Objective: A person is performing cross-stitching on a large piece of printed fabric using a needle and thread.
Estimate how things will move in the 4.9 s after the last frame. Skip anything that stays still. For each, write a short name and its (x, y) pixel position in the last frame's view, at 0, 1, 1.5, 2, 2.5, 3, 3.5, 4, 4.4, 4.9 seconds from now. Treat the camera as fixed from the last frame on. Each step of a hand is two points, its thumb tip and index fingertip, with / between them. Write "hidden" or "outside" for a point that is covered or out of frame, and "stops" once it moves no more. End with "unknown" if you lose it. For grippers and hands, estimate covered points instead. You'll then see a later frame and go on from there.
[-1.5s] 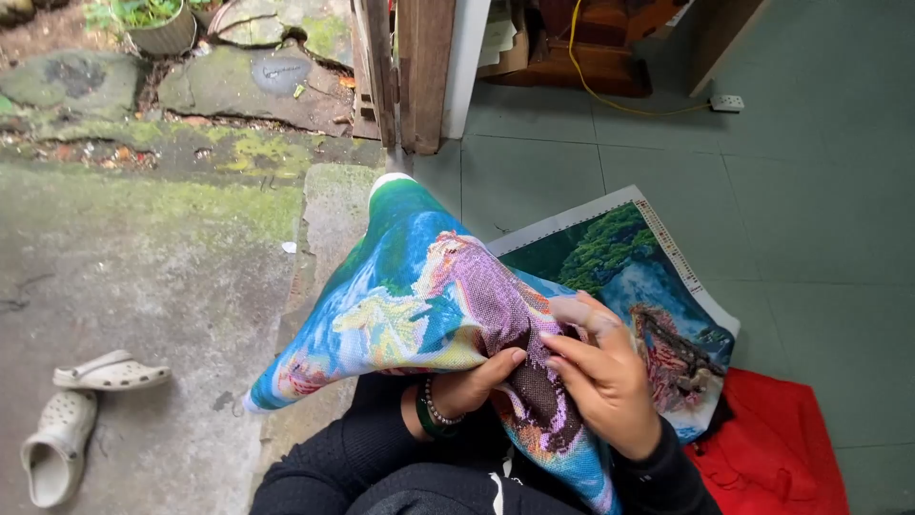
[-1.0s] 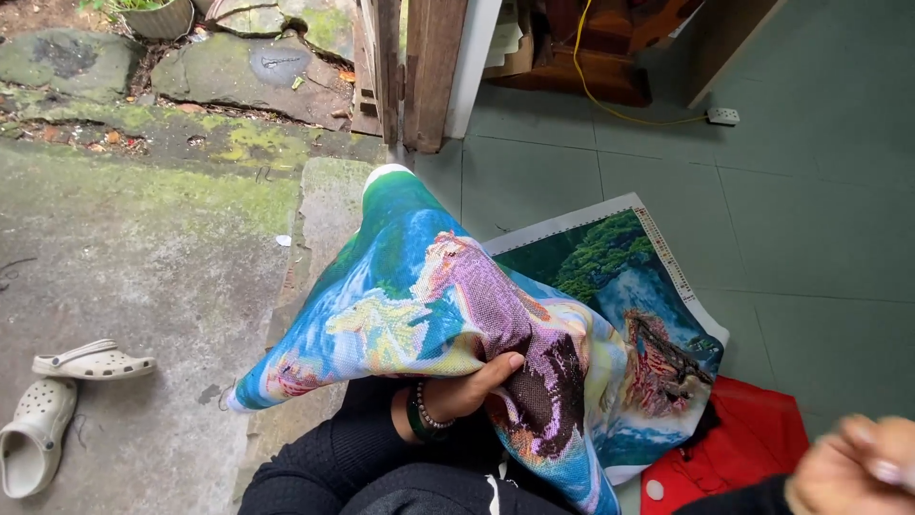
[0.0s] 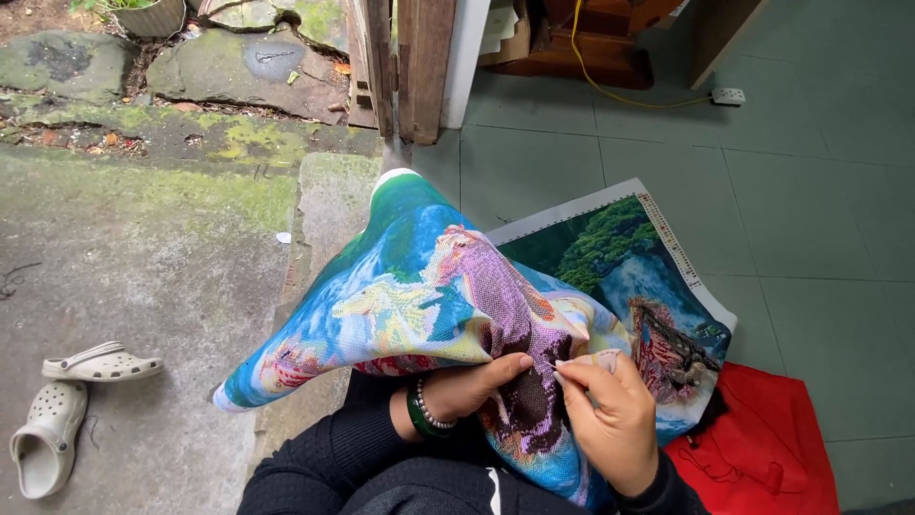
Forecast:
sewing needle with dark thread: (552, 366) (552, 362) (550, 365) (548, 366) (547, 365) (546, 365) (545, 364) (543, 360) (531, 365) (784, 450)
left hand: (531, 355)/(549, 367) (532, 352)/(549, 344) (536, 362)/(551, 369) (533, 359)/(555, 358) (532, 359)/(555, 358) (531, 356)/(553, 343) (530, 357)/(552, 358) (531, 356)/(554, 349) (527, 359)/(552, 353) (523, 355)/(545, 367)
right hand: (562, 376)/(560, 365) (564, 370)/(557, 359) (564, 373)/(555, 359) (563, 367)/(552, 362) (561, 368)/(553, 363) (558, 363)/(550, 360) (557, 365)/(549, 361) (554, 365)/(553, 358) (547, 363)/(541, 360) (781, 434)/(850, 473)

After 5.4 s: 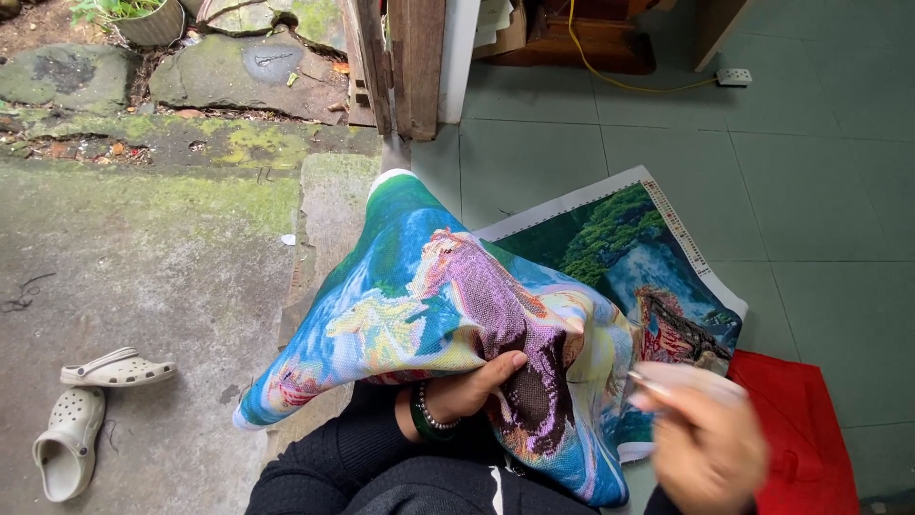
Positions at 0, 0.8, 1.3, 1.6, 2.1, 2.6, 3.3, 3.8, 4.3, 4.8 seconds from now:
sewing needle with dark thread: (629, 378) (548, 357) (533, 340) (536, 345) (533, 352) (527, 361) (552, 350) (551, 352) (548, 351) (543, 342)
left hand: (523, 352)/(544, 362) (524, 351)/(547, 335) (522, 355)/(543, 361) (521, 354)/(547, 348) (537, 380)/(555, 347) (535, 379)/(553, 346) (535, 374)/(554, 363) (533, 376)/(549, 373) (533, 375)/(550, 366) (540, 374)/(540, 366)
right hand: (658, 408)/(659, 387) (561, 368)/(552, 351) (560, 349)/(546, 346) (548, 347)/(539, 345) (546, 357)/(535, 357) (536, 360)/(527, 356) (560, 351)/(553, 354) (558, 353)/(553, 355) (553, 350)/(550, 354) (541, 345)/(543, 350)

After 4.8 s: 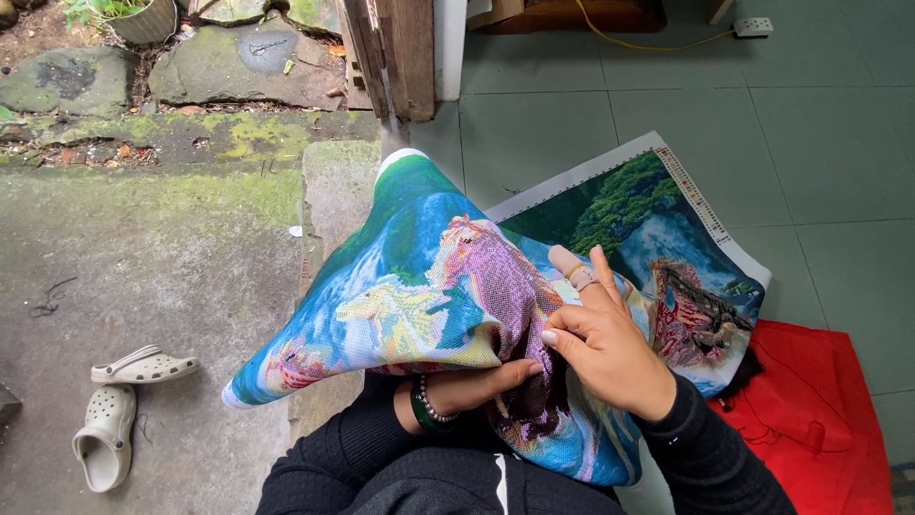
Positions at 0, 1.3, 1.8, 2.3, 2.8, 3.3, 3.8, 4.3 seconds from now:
left hand: (545, 362)/(546, 352) (542, 346)/(546, 333) (541, 338)/(549, 330) (541, 339)/(550, 331) (548, 351)/(557, 348) (548, 344)/(558, 342) (544, 345)/(553, 340) (543, 347)/(555, 334)

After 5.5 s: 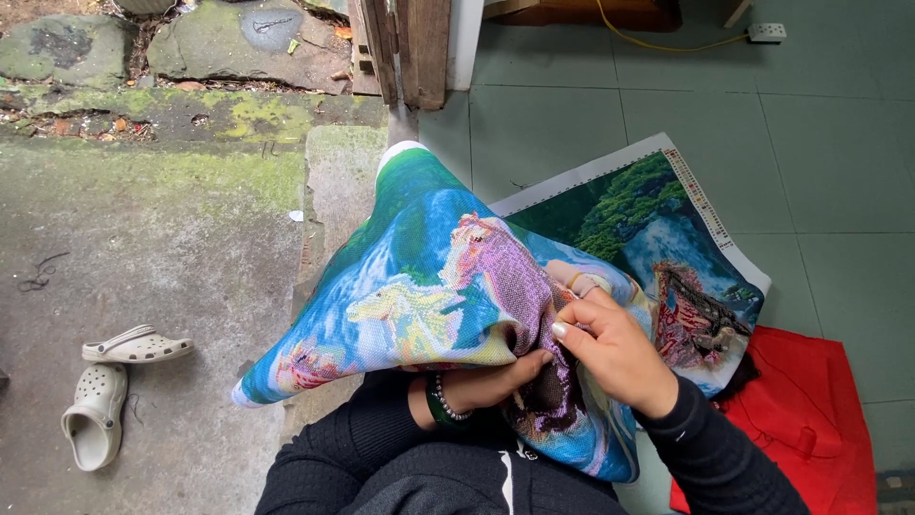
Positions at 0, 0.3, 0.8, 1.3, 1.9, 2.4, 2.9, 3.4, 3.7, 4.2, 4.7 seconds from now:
large horse-print cross-stitch fabric: (525, 299) (522, 297) (522, 300) (520, 299) (529, 294) (528, 294) (476, 294) (466, 287) (479, 277) (500, 273) (512, 281)
sewing needle with dark thread: (553, 323) (553, 328) (561, 330) (555, 340) (567, 416) (535, 398) (509, 383) (486, 371) (494, 337) (472, 384) (565, 351)
left hand: (549, 350)/(562, 316) (546, 346)/(562, 306) (562, 343)/(567, 341) (563, 341)/(567, 327) (552, 335)/(571, 333) (570, 330)/(568, 317) (471, 322)/(456, 278) (347, 323)/(369, 284) (383, 361)/(433, 352) (451, 302)/(466, 304) (508, 317)/(501, 276)
right hand: (552, 328)/(552, 333) (572, 359)/(557, 322) (566, 336)/(560, 335) (564, 344)/(554, 337) (593, 431)/(588, 438) unknown

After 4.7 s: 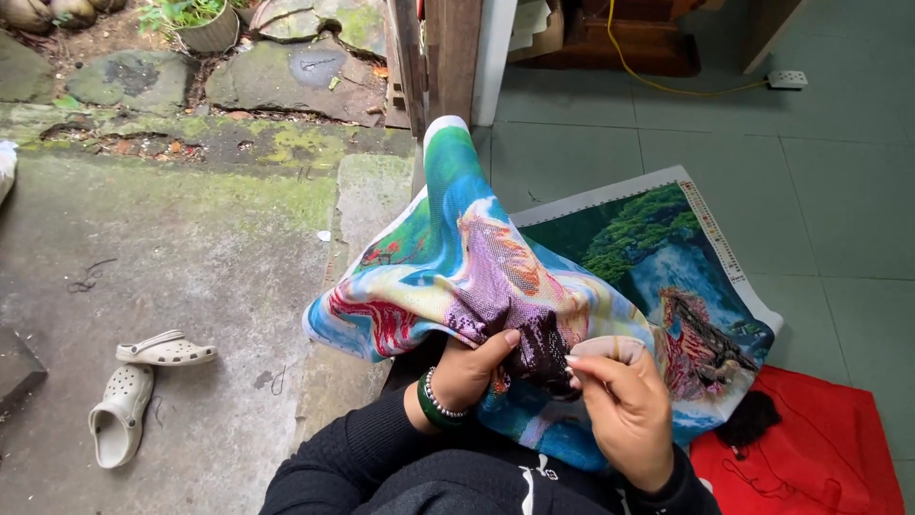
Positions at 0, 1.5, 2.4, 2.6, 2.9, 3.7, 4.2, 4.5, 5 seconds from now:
large horse-print cross-stitch fabric: (520, 298) (505, 308) stops
sewing needle with dark thread: (566, 363) (524, 352) (524, 352) (524, 349) stops
left hand: (515, 331)/(511, 293) (516, 352)/(524, 318) (514, 349)/(522, 316) (514, 349)/(522, 315) (510, 349)/(518, 315) (511, 337)/(512, 305) stops
right hand: (575, 372)/(567, 363) (534, 359)/(525, 350) (534, 358)/(525, 354) (532, 357)/(525, 354) (534, 353)/(527, 349) (537, 344)/(526, 341) stops

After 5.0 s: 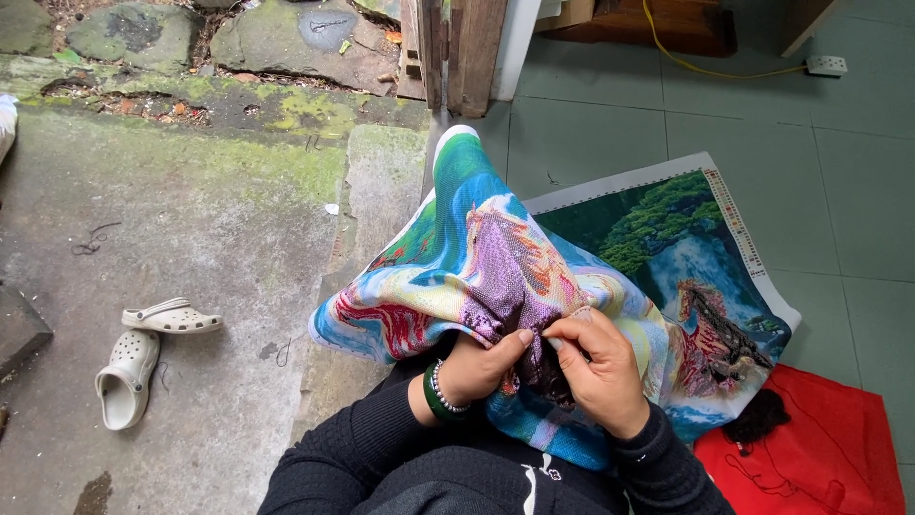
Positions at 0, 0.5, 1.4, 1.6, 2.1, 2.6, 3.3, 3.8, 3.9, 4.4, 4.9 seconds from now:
sewing needle with dark thread: (543, 336) (547, 329) (766, 223) (601, 296) (552, 336) (549, 338) (545, 335) (532, 315) (536, 311) (541, 314) (538, 304)
left hand: (530, 331)/(535, 299) (532, 348)/(539, 309) (536, 354)/(543, 343) (534, 354)/(539, 338) (536, 346)/(541, 311) (535, 346)/(539, 308) (534, 343)/(537, 301) (538, 336)/(540, 320) (540, 337)/(541, 318) (543, 336)/(543, 323) (537, 342)/(534, 336)
right hand: (555, 337)/(545, 334) (559, 343)/(545, 320) (848, 229)/(833, 236) (642, 307)/(624, 293) (567, 345)/(559, 332) (565, 347)/(554, 333) (560, 349)/(576, 364) (542, 322)/(541, 317) (545, 321)/(538, 311) (546, 317)/(540, 315) (542, 308)/(540, 315)

